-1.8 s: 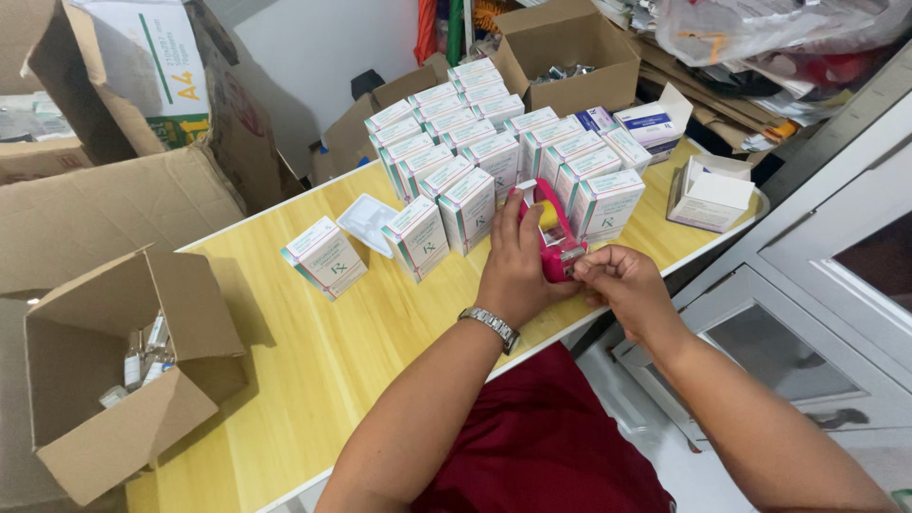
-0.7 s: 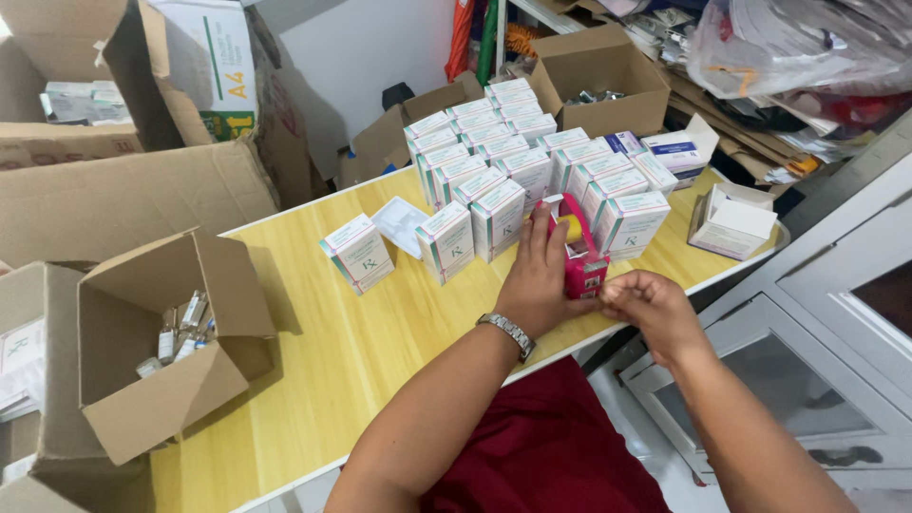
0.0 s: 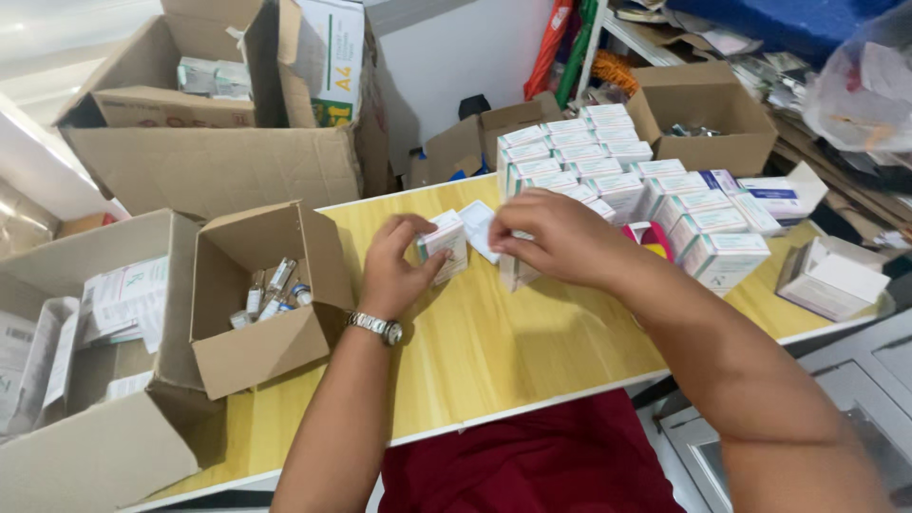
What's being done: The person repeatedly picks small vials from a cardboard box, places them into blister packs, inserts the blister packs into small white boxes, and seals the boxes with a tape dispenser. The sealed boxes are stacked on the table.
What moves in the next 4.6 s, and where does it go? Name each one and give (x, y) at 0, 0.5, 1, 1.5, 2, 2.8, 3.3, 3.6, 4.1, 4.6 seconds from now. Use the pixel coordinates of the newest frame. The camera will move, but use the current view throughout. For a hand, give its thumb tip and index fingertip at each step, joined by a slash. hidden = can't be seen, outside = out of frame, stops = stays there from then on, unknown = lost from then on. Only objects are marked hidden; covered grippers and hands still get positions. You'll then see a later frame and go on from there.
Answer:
strip of clear tape: hidden hidden hidden (418, 230) (415, 231) (419, 232) (423, 231) (425, 226) (440, 203) hidden
left hand: (445, 247)/(429, 217) (443, 244)/(437, 218) (445, 243)/(440, 218) (445, 243)/(440, 217) (445, 240)/(439, 214) (445, 243)/(440, 215) (446, 244)/(440, 216) (445, 244)/(438, 216) (448, 242)/(420, 202) (447, 240)/(404, 185)
right hand: (503, 248)/(503, 241) (450, 229)/(451, 223) (447, 225)/(450, 219) (445, 225)/(447, 217) (442, 224)/(443, 216) (443, 231)/(444, 228) (442, 231)/(444, 224) (442, 225)/(443, 216) (449, 219)/(451, 204) (455, 227)/(440, 203)

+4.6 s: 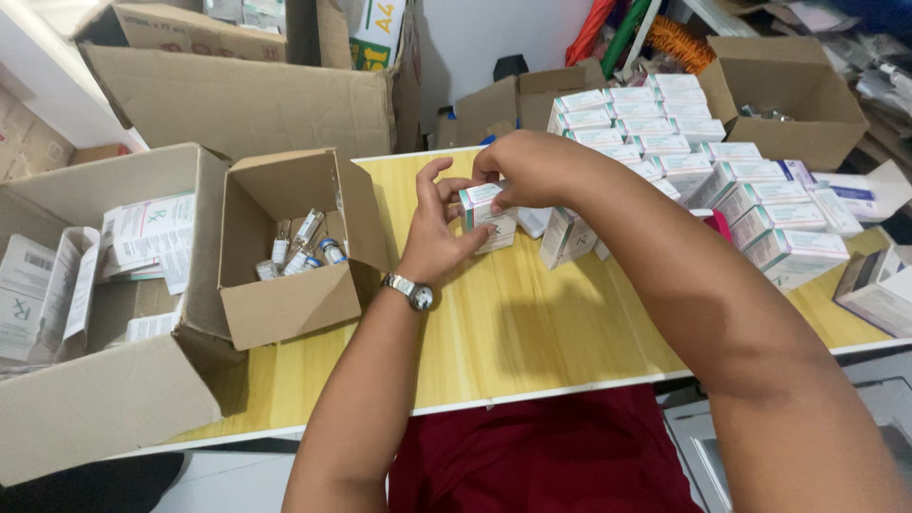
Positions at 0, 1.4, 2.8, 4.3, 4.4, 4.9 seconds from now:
white Rx medicine box: (487, 218) (526, 121) stops
white Rx medicine box: (566, 239) (549, 241) (525, 155) (532, 163) stops
white plastic blister tray: (533, 219) hidden (485, 278) (475, 231) (474, 230) (478, 224)
left hand: (489, 222)/(448, 159) (458, 191)/(427, 160) (478, 228)/(474, 213) (480, 214)/(471, 194) (480, 213)/(475, 192) (478, 212)/(479, 188)
right hand: (499, 209)/(484, 181) (512, 181)/(516, 176) (538, 156)/(531, 123) (480, 231)/(477, 228) (481, 230)/(478, 227) (488, 216)/(487, 218)

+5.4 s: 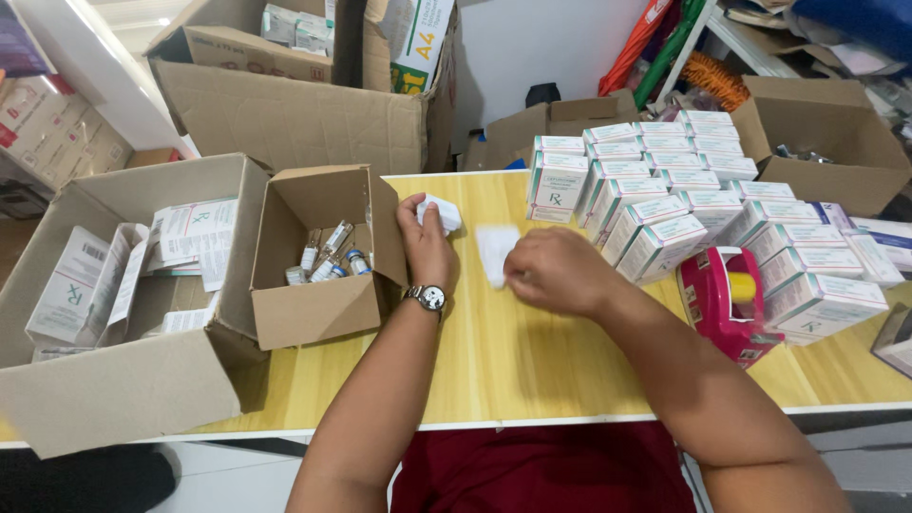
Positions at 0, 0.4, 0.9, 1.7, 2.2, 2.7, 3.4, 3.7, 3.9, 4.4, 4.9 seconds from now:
white plastic blister tray: (497, 254) (494, 285) (488, 293) (481, 304) (497, 284) (500, 292) (498, 294) (498, 292) stops
clear glass ampoule: (336, 238) (336, 238) (336, 238) (289, 197) (496, 261) (487, 296) stops
blue-capped glass vial: hidden hidden hidden hidden (316, 276) (316, 276) (316, 276) (316, 276) (322, 268) (340, 244) (362, 214)
left hand: (432, 208)/(427, 196) (459, 220)/(421, 195) (504, 238)/(494, 216) (507, 248)/(503, 213) (466, 229)/(465, 221) (471, 248)/(472, 251) (475, 253)/(477, 229) (482, 248)/(483, 219) (482, 251)/(482, 225) (483, 254)/(482, 235) (486, 249)/(484, 241)
right hand: (516, 276)/(518, 275) (497, 316)/(504, 303) (320, 222)/(300, 221) (299, 218)/(274, 183) (489, 247)/(488, 206) (481, 292)/(473, 249) (443, 236)/(444, 226) (310, 276)/(286, 259) (317, 289)/(297, 279) (322, 279)/(316, 274) (353, 218)/(339, 197)

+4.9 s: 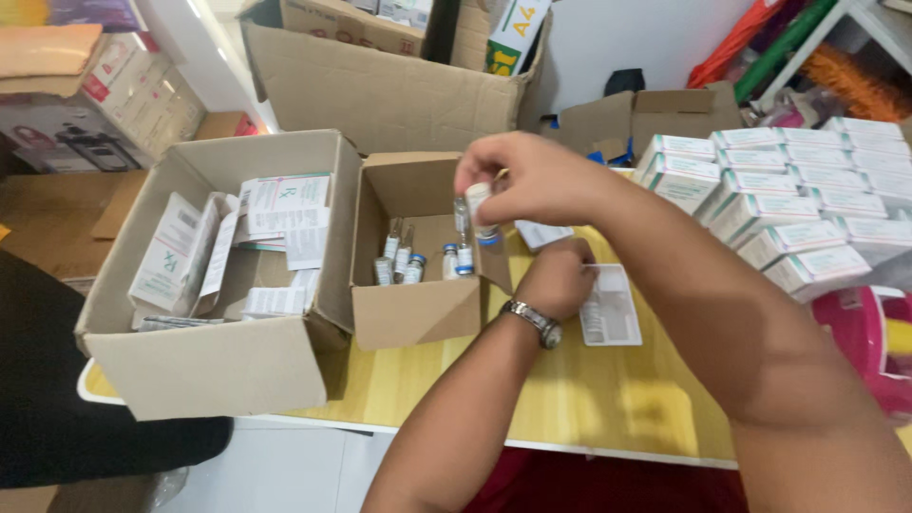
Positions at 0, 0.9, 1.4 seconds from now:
blue-capped glass vial: (482, 212) (620, 315) (619, 323)
left hand: (602, 263)/(599, 253) (602, 278)/(592, 268) (601, 279)/(591, 272)
right hand: (485, 221)/(469, 195) (626, 326)/(623, 290) (625, 331)/(624, 305)

